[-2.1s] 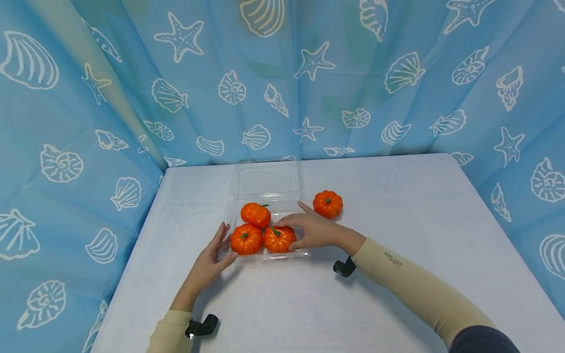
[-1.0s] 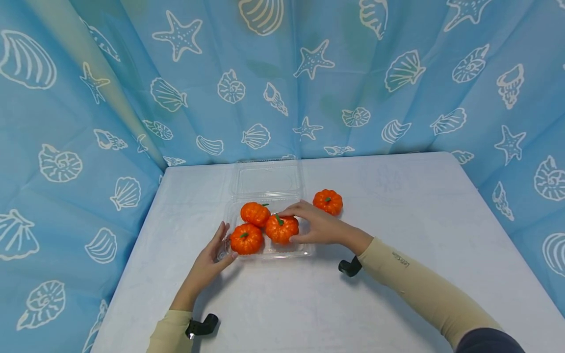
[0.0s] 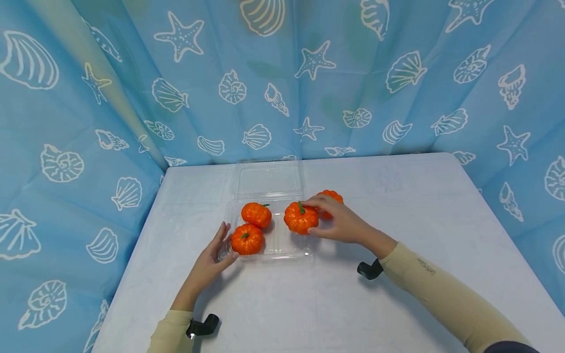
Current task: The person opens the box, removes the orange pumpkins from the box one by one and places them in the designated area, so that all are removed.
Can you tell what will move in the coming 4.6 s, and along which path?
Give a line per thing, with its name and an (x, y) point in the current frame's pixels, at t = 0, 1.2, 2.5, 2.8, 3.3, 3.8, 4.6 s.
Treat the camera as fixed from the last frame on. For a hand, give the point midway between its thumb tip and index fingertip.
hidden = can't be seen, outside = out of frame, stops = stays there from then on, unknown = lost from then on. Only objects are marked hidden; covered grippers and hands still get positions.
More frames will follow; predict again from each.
small orange pumpkin: (301, 218) (355, 204) stops
right hand: (308, 217) (360, 204) (365, 201) (365, 197) (347, 197) (314, 201) (279, 202)

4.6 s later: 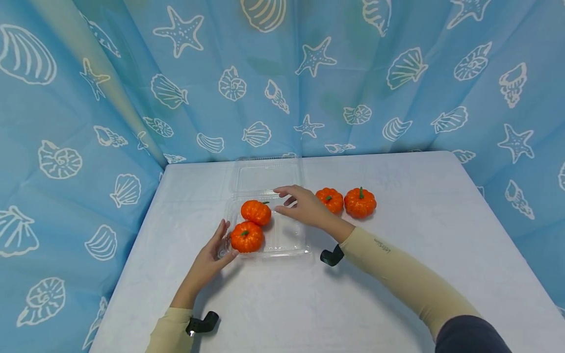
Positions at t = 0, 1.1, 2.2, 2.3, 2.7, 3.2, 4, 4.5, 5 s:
small orange pumpkin: (256, 213) (256, 212) (258, 212) (258, 212) (257, 211) (259, 211) (277, 206) (292, 206) (309, 206)
right hand: (279, 200) (264, 209) (267, 210) (267, 210) (265, 211) (267, 211) (285, 209) (300, 209) (317, 210)

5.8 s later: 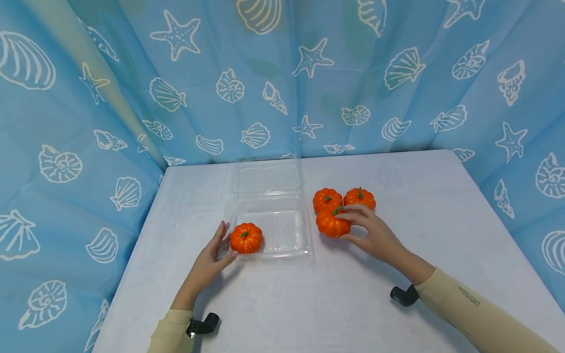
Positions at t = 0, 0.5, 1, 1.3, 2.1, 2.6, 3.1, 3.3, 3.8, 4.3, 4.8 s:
right hand: (341, 226) (342, 234) (340, 235) (340, 235) (342, 229) (322, 220) (290, 220) (280, 221) (260, 226) (253, 234) (255, 234)

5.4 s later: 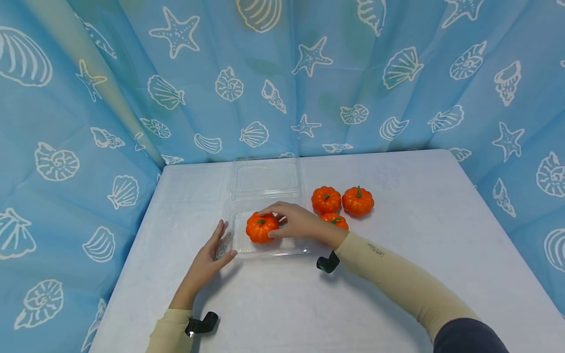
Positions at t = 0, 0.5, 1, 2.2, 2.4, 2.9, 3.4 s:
small orange pumpkin: (262, 227) (276, 219) (297, 216) (362, 214) (366, 218) (367, 225) (365, 226)
right hand: (269, 224) (284, 217) (305, 212) (367, 211) (370, 216) (371, 223) (370, 224)

